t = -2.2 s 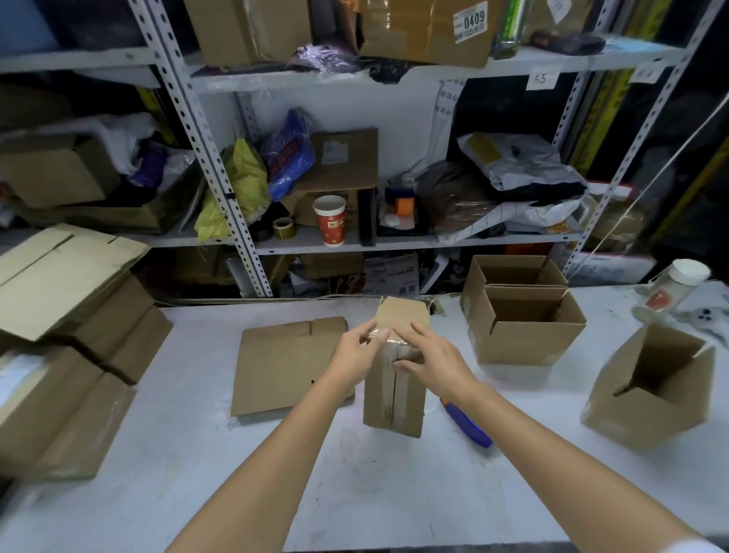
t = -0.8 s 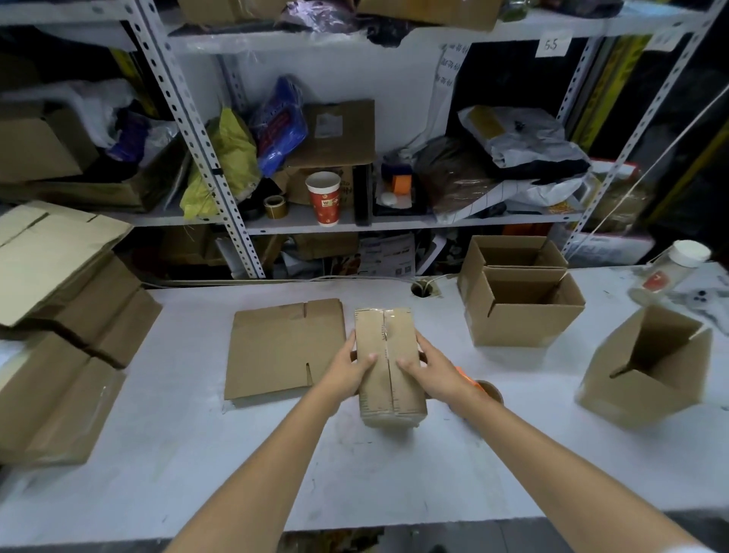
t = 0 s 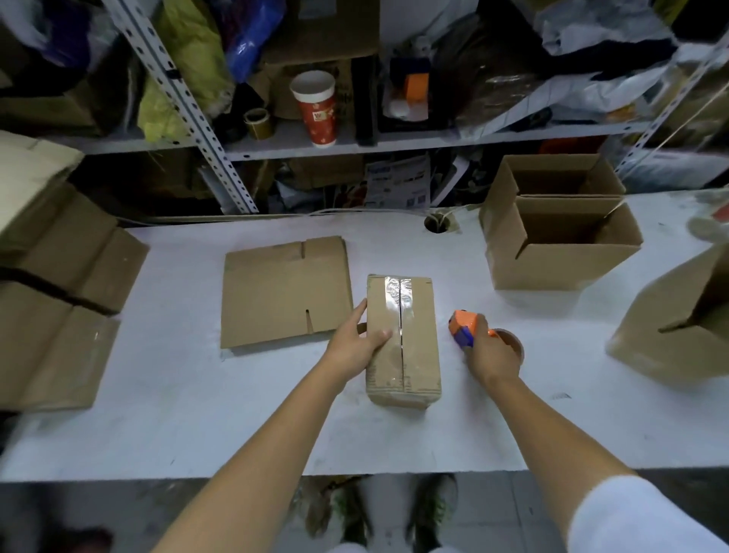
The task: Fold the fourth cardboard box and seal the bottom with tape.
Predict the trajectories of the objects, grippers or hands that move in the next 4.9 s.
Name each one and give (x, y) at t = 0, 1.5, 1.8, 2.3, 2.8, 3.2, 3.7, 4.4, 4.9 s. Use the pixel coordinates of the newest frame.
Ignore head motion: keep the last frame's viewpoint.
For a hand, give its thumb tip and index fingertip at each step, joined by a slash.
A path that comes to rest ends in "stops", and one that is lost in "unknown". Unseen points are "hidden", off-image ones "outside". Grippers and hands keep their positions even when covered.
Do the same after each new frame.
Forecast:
small brown cardboard box: (402, 340) (403, 341) (403, 341) (406, 343) (399, 342) (396, 343) (377, 313) (352, 283) (365, 296)
orange and blue tape dispenser: (483, 337) (518, 284) (516, 277) (477, 295) (451, 310) (471, 352) (478, 362) stops
left hand: (388, 328)/(374, 295) (329, 262)/(332, 258) (348, 273)/(344, 267) (363, 287)/(342, 279) (385, 291)/(376, 291) (387, 301)/(384, 301) (375, 265)/(345, 232) (357, 247)/(327, 220) (352, 248)/(336, 232)
right hand: (469, 348)/(485, 314) (487, 290)/(486, 254) (492, 284)/(494, 253) (451, 298)/(460, 271) (445, 319)/(456, 307) (474, 355)/(481, 327) (381, 257)/(411, 229) (376, 252)/(386, 223) (402, 243)/(387, 245)

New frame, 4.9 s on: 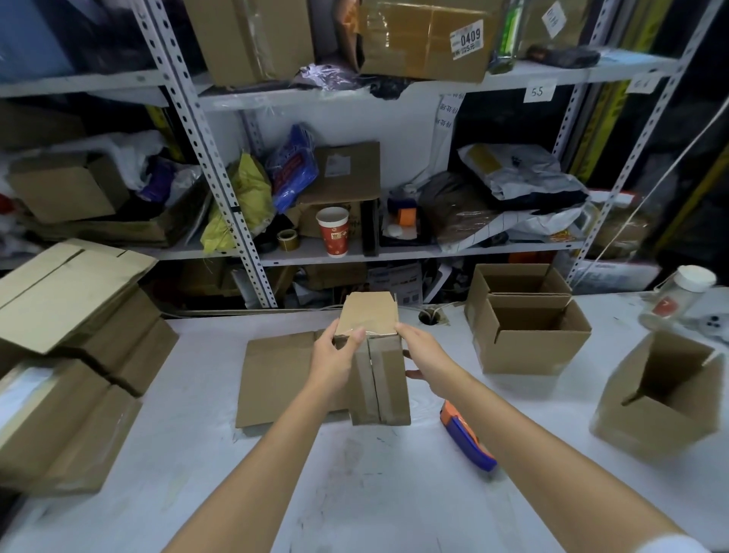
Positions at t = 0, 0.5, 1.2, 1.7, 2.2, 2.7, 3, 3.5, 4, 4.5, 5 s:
small brown cardboard box: (374, 358) (381, 337) (368, 348) (374, 357) (374, 345) (379, 335) (399, 333) (433, 365) (531, 380) (569, 372) (554, 371)
left hand: (363, 326)/(350, 316) (360, 313)/(359, 308) (364, 317)/(343, 299) (351, 320)/(334, 310) (342, 333)/(336, 350) (345, 352)/(326, 329) (363, 348)/(332, 329) (400, 337)/(387, 356) (504, 374)/(477, 348) (554, 368)/(520, 343) (543, 369)/(512, 347)
right hand: (400, 323)/(388, 325) (404, 321)/(391, 319) (380, 329)/(391, 305) (396, 339)/(403, 308) (407, 351)/(419, 316) (410, 313)/(424, 323) (426, 330)/(430, 324) (476, 375)/(483, 340) (578, 379)/(590, 373) (612, 372)/(620, 355) (594, 370)/(602, 357)

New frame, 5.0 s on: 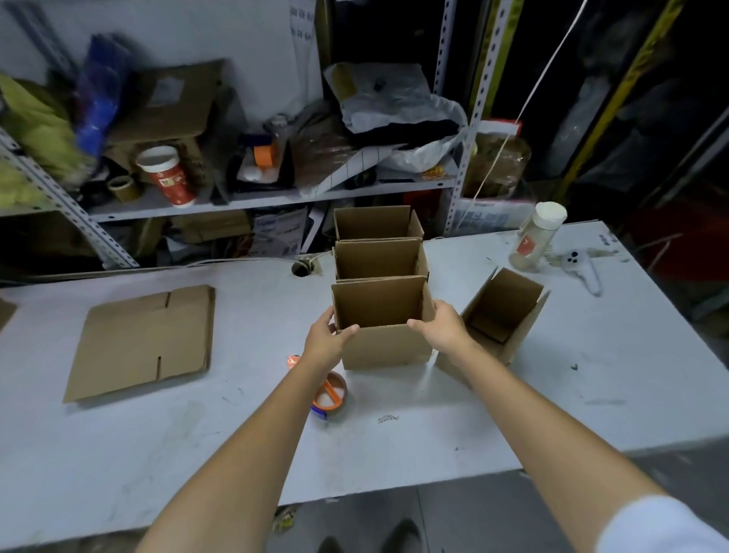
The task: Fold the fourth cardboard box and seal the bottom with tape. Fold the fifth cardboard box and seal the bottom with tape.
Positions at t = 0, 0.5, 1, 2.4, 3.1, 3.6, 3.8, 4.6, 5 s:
open brown cardboard box: (499, 319) (499, 319) (499, 319) (494, 376) (465, 447) (366, 458) (375, 434) (401, 369) (398, 367)
left hand: (357, 323)/(337, 301) (349, 318)/(332, 306) (362, 363)/(361, 351) (497, 384)/(452, 360) (442, 473)/(397, 431) (326, 492)/(297, 447) (340, 459)/(309, 418) (381, 378)/(353, 350) (379, 379)/(351, 353)
right hand: (408, 320)/(428, 305) (411, 314)/(439, 299) (453, 373)/(464, 358) (556, 362)/(561, 346) (520, 469)/(544, 431) (396, 491)/(429, 442) (408, 457)/(439, 418) (438, 376)/(464, 347) (429, 375)/(452, 341)

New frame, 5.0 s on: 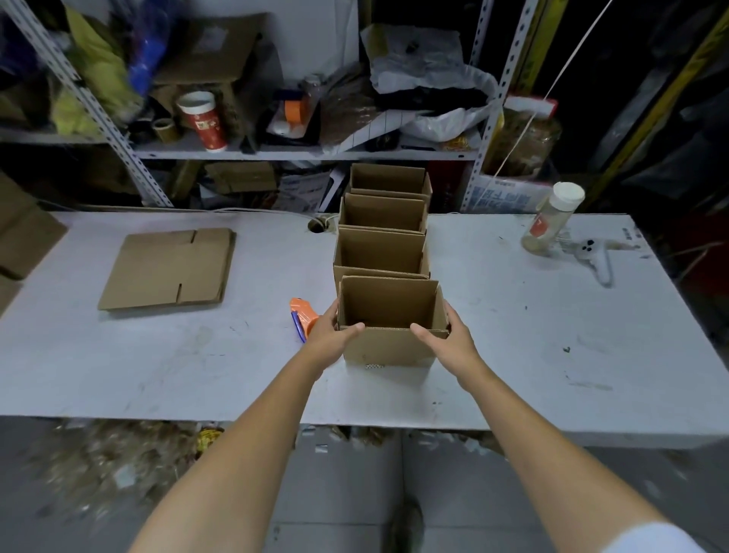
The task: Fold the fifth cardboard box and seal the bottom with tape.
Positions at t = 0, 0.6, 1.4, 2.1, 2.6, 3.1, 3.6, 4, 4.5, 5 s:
open brown cardboard box: (390, 320) (288, 301) stops
foldable brown cardboard box: (170, 268) (170, 268) (170, 268) (157, 264) (107, 261) (132, 309) (140, 324) (152, 325) (169, 323) (177, 321)
left hand: (365, 318)/(345, 295) (240, 395)/(246, 379) (110, 326)/(114, 321) (120, 267)/(112, 265) (77, 251)/(80, 224) (74, 290)/(111, 287) (101, 279)/(115, 286) (119, 301)/(128, 296) (138, 300)/(147, 291) (146, 302)/(151, 292)
right hand: (411, 320)/(440, 297) (374, 406)/(390, 400) (194, 314)/(212, 309) (155, 255)/(215, 257) (123, 296)/(167, 231) (168, 334)/(180, 304) (173, 327)/(212, 295) (178, 315)/(224, 293) (212, 302)/(231, 294) (299, 335)/(315, 308)

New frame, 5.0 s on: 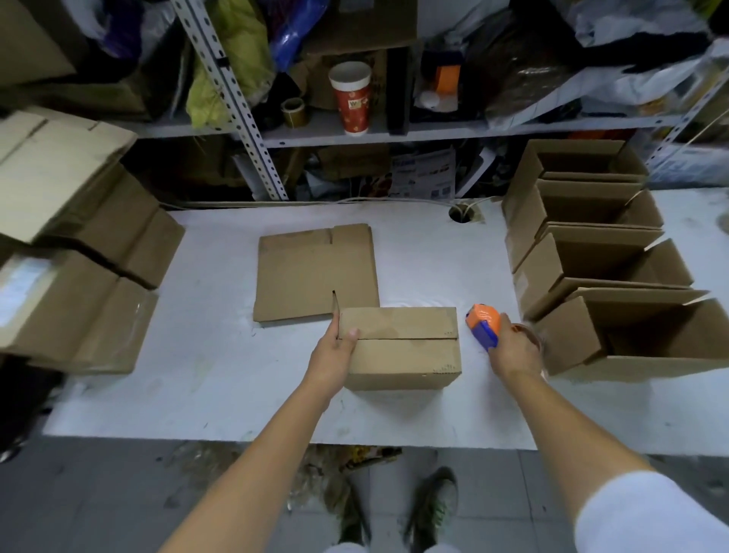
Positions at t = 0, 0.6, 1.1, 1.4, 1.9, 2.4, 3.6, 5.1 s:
orange and blue tape dispenser: (494, 331) (447, 293) (399, 333) (397, 332) (390, 334) (387, 333) (530, 319) (491, 319)
foldable brown cardboard box: (399, 347) (395, 354) (390, 364) (388, 366) (388, 366) (388, 366) (405, 348) (384, 349)
left hand: (355, 324)/(341, 308) (356, 324)/(342, 311) (351, 326)/(346, 311) (335, 312)/(345, 318) (338, 324)/(345, 328) (322, 351)/(326, 345) (350, 335)/(350, 327) (384, 325)/(373, 311)
right hand: (497, 348)/(508, 316) (436, 291)/(446, 269) (387, 343)/(380, 314) (388, 343)/(378, 312) (377, 349)/(370, 320) (369, 346)/(374, 321) (506, 333)/(503, 302) (469, 309)/(488, 288)

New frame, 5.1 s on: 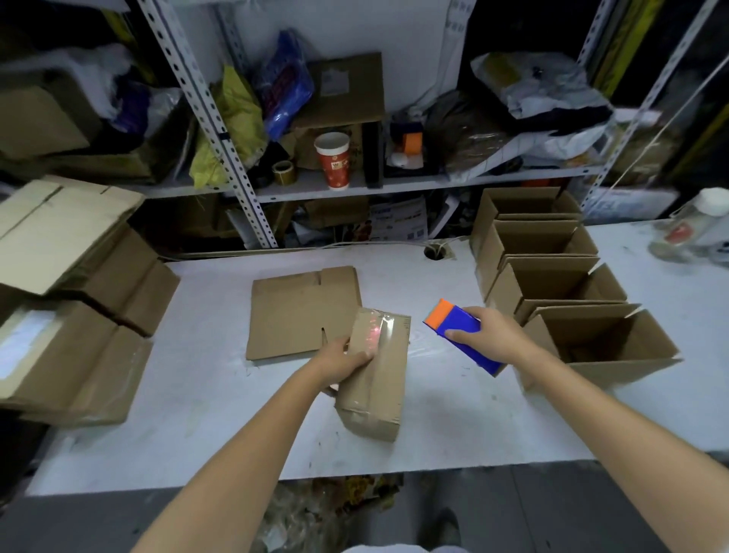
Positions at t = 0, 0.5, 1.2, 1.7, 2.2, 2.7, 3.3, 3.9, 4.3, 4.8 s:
orange and blue tape dispenser: (465, 336) (408, 323) (461, 305) (448, 332) (449, 360) (451, 383) stops
foldable brown cardboard box: (375, 372) (389, 383) (389, 383) (403, 379) (395, 377) (397, 380) (367, 342) (361, 336) stops
left hand: (374, 349)/(363, 339) (373, 311)/(359, 294) (328, 322)/(328, 321) (360, 332)/(331, 327) (368, 341)/(371, 336) (365, 343)/(372, 338) (349, 287)/(354, 296) (355, 306)/(352, 293) (347, 301)/(346, 294) (336, 297)/(335, 288)
right hand: (446, 330)/(460, 312) (401, 333)/(397, 295) (448, 317)/(442, 286) (432, 344)/(434, 324) (456, 366)/(450, 342) (423, 322)/(424, 328) (380, 315)/(388, 280) (386, 300)/(370, 304) (373, 313)/(377, 279) (378, 312)/(369, 294)

